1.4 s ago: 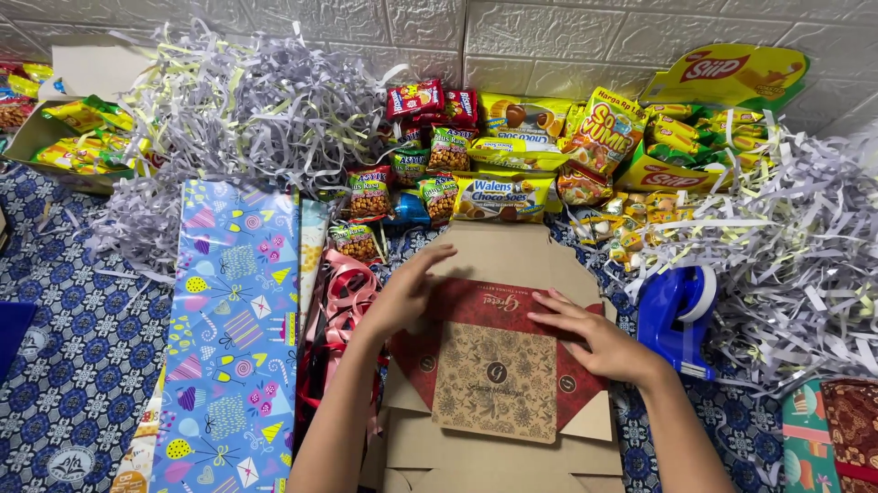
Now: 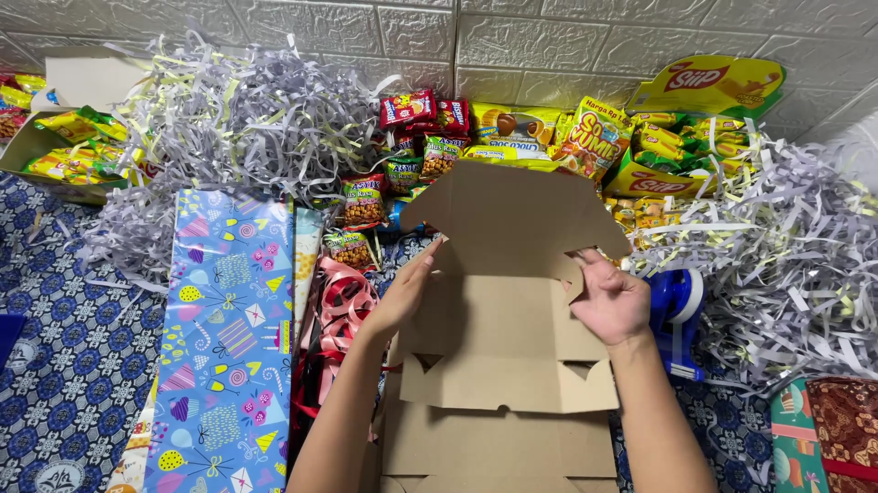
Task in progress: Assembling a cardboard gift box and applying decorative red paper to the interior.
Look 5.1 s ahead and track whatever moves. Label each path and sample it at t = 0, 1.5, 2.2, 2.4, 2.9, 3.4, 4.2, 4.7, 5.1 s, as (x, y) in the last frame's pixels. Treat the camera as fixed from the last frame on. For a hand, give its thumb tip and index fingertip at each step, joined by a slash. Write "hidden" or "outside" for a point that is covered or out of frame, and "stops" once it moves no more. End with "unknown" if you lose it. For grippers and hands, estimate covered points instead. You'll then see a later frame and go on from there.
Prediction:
red and kraft cardboard gift box: (505, 290) (495, 306) (495, 310) (496, 311) (496, 315) (498, 317) (506, 320) stops
left hand: (430, 260)/(444, 239) (450, 257)/(438, 250) (441, 283)/(453, 265) (444, 278)/(443, 266) (448, 277)/(448, 273) (450, 278)/(445, 279) (472, 286)/(465, 282) (474, 284)/(459, 292) (464, 286)/(436, 272)
right hand: (601, 290)/(569, 233) (567, 278)/(555, 258) (543, 288)/(543, 275) (539, 283)/(544, 275) (537, 285)/(543, 281) (538, 273)/(548, 279) (561, 271)/(556, 281) (568, 271)/(595, 279) (576, 281)/(595, 265)

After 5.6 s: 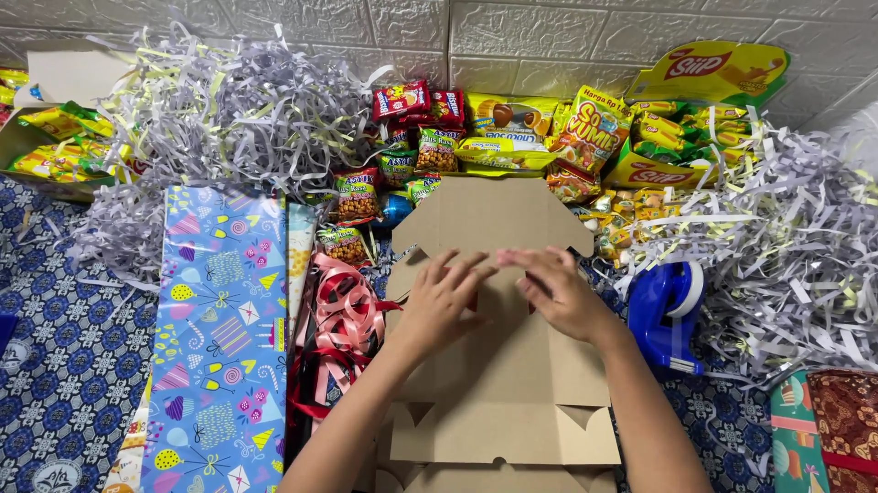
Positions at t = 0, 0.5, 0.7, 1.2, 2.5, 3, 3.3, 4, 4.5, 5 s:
red and kraft cardboard gift box: (497, 323) (495, 325) (499, 326) (491, 367) stops
left hand: (483, 322)/(492, 268) (433, 268)/(426, 261) (486, 306)/(519, 275) (526, 331)/(538, 271) (522, 265)/(538, 242) (512, 258)/(518, 239) (423, 277)/(388, 260) (456, 272)/(438, 230) (483, 266)/(454, 231) (444, 261)/(439, 220)
right hand: (516, 279)/(496, 255) (553, 261)/(580, 255) (549, 271)/(590, 236) (557, 278)/(575, 262) (530, 300)/(524, 280) (532, 298)/(518, 269) (498, 293)/(503, 271) (504, 288)/(506, 265) (512, 289)/(505, 268) (505, 283)/(502, 262)

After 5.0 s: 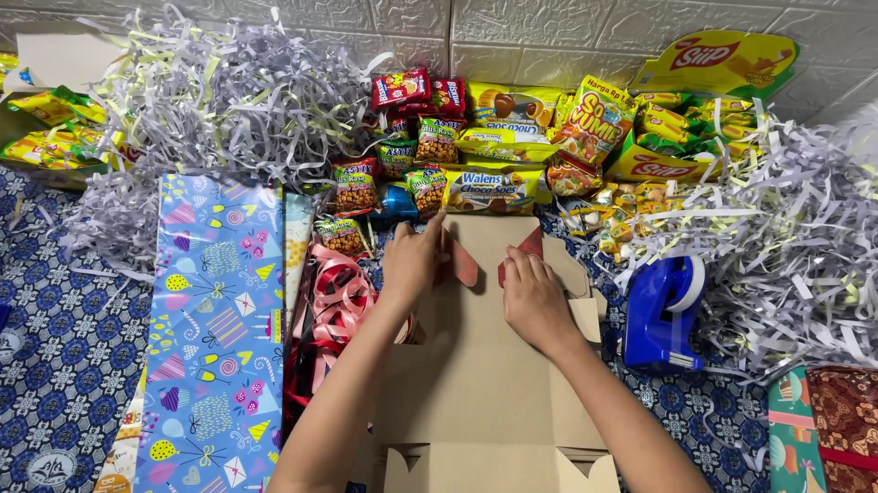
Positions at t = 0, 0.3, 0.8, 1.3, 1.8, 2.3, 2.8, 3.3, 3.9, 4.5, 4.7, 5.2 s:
red and kraft cardboard gift box: (491, 360) (491, 358) (490, 357) (491, 356) (497, 357) (485, 353) (497, 368) (498, 385) stops
left hand: (446, 256)/(442, 214) (445, 257)/(440, 239) (436, 267)/(435, 230) (442, 282)/(436, 232) (458, 241)/(444, 242) (441, 232)/(449, 228) (506, 340)/(499, 302) (508, 347)/(485, 345) (447, 339)/(434, 335) (503, 370)/(506, 295) (498, 346)/(515, 308) (478, 380)/(509, 322)
right hand: (508, 279)/(506, 258) (492, 278)/(466, 255) (459, 298)/(448, 276) (472, 299)/(455, 285) (524, 263)/(559, 205) (532, 259)/(533, 222) (533, 275)/(515, 251) (540, 307)/(501, 303) (553, 348)/(503, 312) (566, 348)/(510, 330) (568, 360)/(521, 314) (601, 315)/(570, 303)

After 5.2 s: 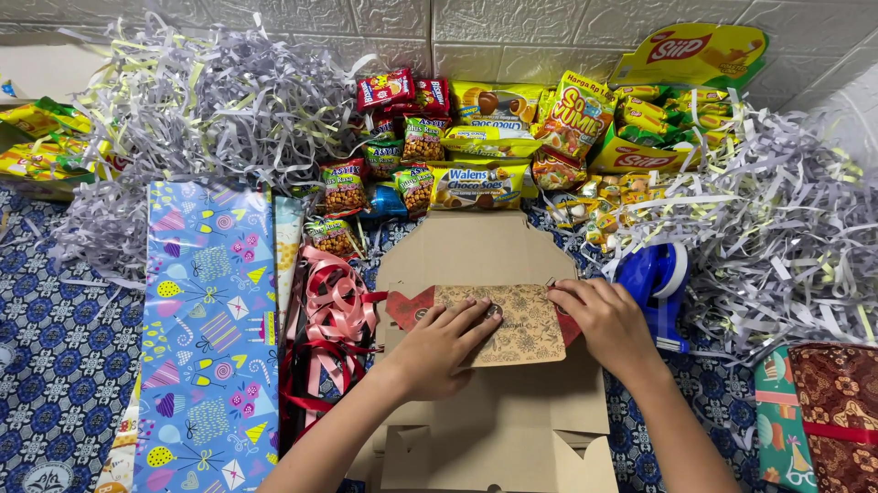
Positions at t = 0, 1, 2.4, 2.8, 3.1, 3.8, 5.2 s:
red and kraft cardboard gift box: (491, 383) (489, 383) (483, 315) (475, 277) (475, 265) (478, 253) (478, 263)
left hand: (467, 375)/(495, 316) (495, 359)/(486, 293) (431, 310)/(440, 303) (465, 398)/(486, 343) (470, 365)/(476, 341) (484, 346)/(476, 336) (430, 310)/(437, 282)
right hand: (585, 305)/(554, 295) (490, 344)/(488, 299) (495, 202)/(481, 184) (477, 231)/(472, 196) (525, 355)/(493, 329) (556, 288)/(578, 266) (520, 314)/(524, 270)

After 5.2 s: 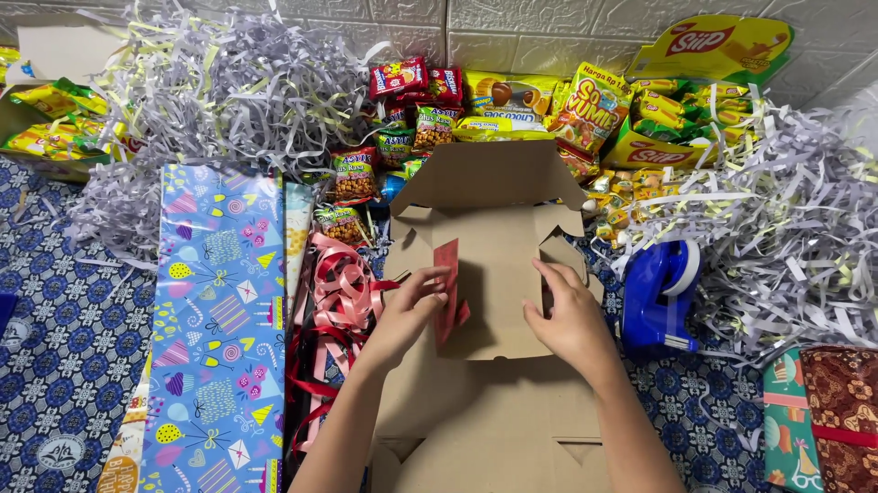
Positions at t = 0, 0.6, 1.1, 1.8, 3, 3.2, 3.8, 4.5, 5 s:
left hand: (442, 298)/(450, 271) (520, 293)/(550, 271) (531, 285)/(538, 274) (552, 316)/(568, 298) (546, 290)/(544, 268) (547, 297)/(542, 266) (556, 292)/(536, 265) (528, 293)/(535, 283) (550, 286)/(556, 276)
right hand: (532, 305)/(537, 262) (547, 303)/(549, 286) (512, 385)/(510, 350) (521, 375)/(539, 341) (556, 282)/(555, 272) (553, 279)/(555, 273) (561, 271)/(556, 276) (570, 273)/(560, 281) (563, 264)/(561, 276)

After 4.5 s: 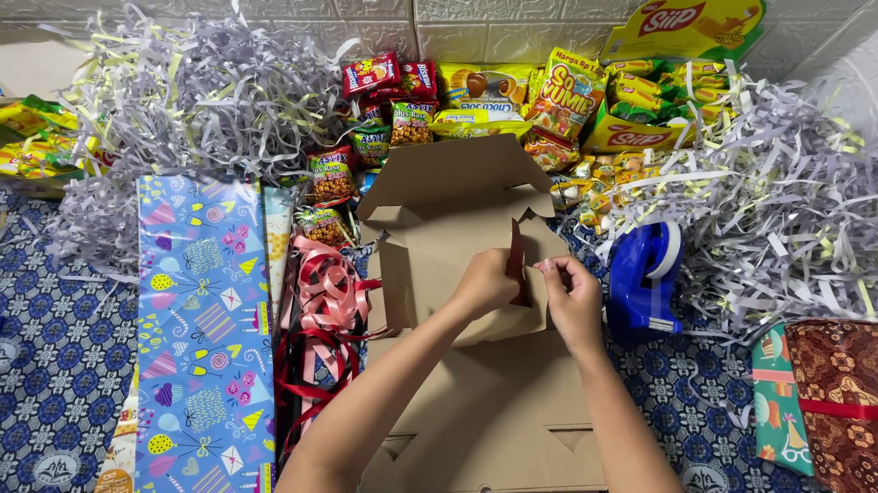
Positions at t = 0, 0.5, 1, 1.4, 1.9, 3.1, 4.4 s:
red and kraft cardboard gift box: (460, 242) (462, 243) (457, 241) (460, 237) (472, 242) (452, 254) (493, 270)
left hand: (507, 285)/(515, 275) (528, 277)/(535, 266) (521, 287)/(524, 271) (522, 298)/(525, 290) (524, 319)/(527, 294) (427, 312)/(421, 314) (468, 354)/(460, 334)
right hand: (546, 262)/(538, 271) (538, 254)/(538, 266) (547, 250)/(540, 265) (550, 252)/(542, 267) (537, 252)/(531, 279) (480, 303)/(463, 291) (492, 334)/(491, 331)

